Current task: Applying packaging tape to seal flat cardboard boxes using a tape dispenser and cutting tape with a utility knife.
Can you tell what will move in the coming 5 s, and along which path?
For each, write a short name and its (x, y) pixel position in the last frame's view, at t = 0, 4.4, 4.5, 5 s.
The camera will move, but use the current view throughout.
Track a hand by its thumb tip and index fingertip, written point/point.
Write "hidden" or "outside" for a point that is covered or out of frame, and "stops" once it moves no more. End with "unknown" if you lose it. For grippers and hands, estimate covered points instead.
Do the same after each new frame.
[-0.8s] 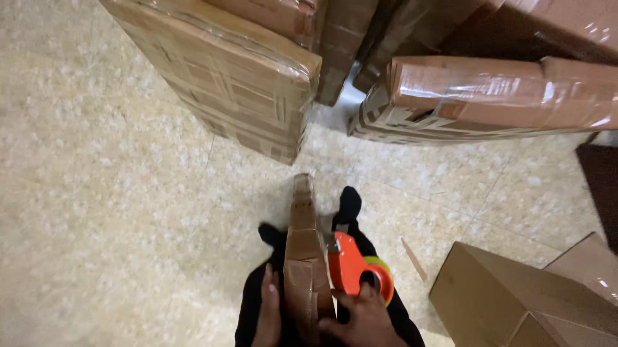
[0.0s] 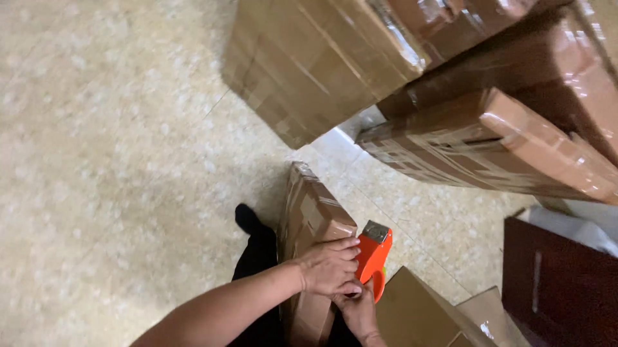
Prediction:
orange tape dispenser: (374, 254) hidden (365, 319) (366, 312)
small flat taped cardboard box: (311, 246) (318, 240) (321, 239) (330, 236)
left hand: (357, 291)/(352, 271) (369, 272)/(348, 264) (369, 271)/(350, 265) (363, 279)/(346, 265)

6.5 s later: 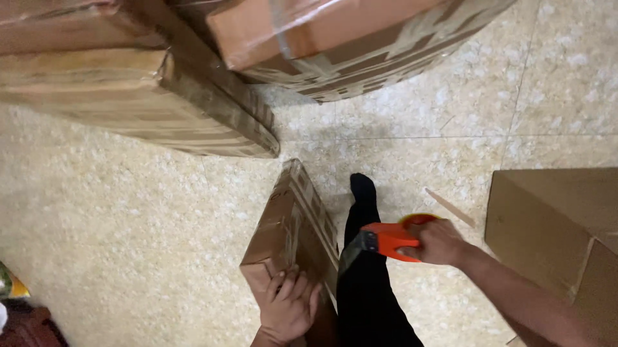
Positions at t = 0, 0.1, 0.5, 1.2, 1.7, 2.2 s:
orange tape dispenser: (394, 239) (381, 234) (372, 236) (355, 228) (397, 205) (376, 254)
small flat taped cardboard box: (295, 251) (297, 244) (299, 248) (292, 239) (298, 220) (282, 243)
left hand: (317, 286)/(313, 276) (318, 289)/(314, 279) (312, 305)/(306, 295) (337, 272)/(332, 251) (344, 246)/(337, 242) (323, 319)/(323, 301)
right hand: (400, 251)/(405, 231) (386, 249)/(393, 230) (383, 245)/(383, 228) (344, 239)/(337, 224) (381, 213)/(400, 219) (374, 263)/(396, 271)

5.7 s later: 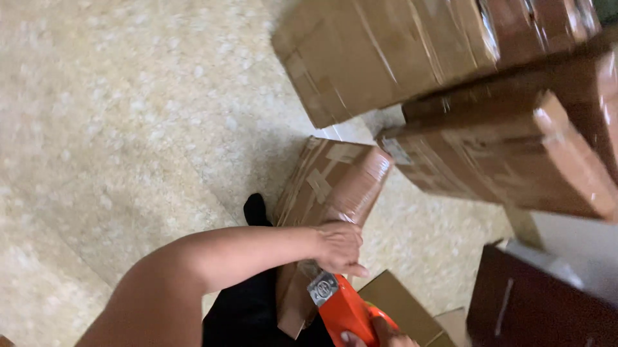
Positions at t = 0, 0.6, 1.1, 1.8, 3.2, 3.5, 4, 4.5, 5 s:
orange tape dispenser: hidden (343, 303) (371, 300) (353, 259) (373, 312) (360, 290) (354, 284) stops
left hand: (362, 279)/(333, 264) (357, 270)/(338, 256) (348, 274)/(337, 265) (321, 298)/(321, 278) (293, 312)/(328, 294) (300, 310)/(337, 281) (316, 314)/(350, 280) (339, 319)/(346, 290) (344, 316)/(334, 299)

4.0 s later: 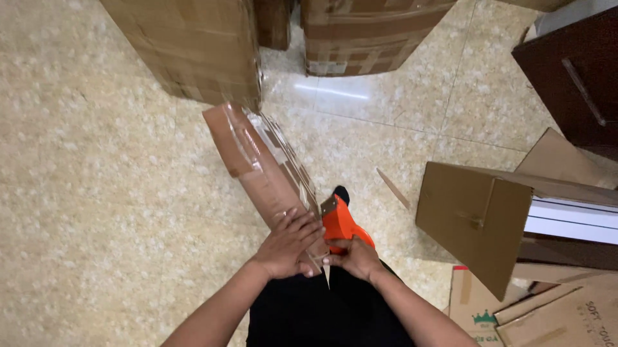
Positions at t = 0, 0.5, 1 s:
left hand: (310, 277)/(323, 229) (334, 266)/(330, 237) (342, 259)/(331, 249)
right hand: (324, 265)/(331, 245) (331, 258)/(332, 237) (337, 258)/(338, 224)

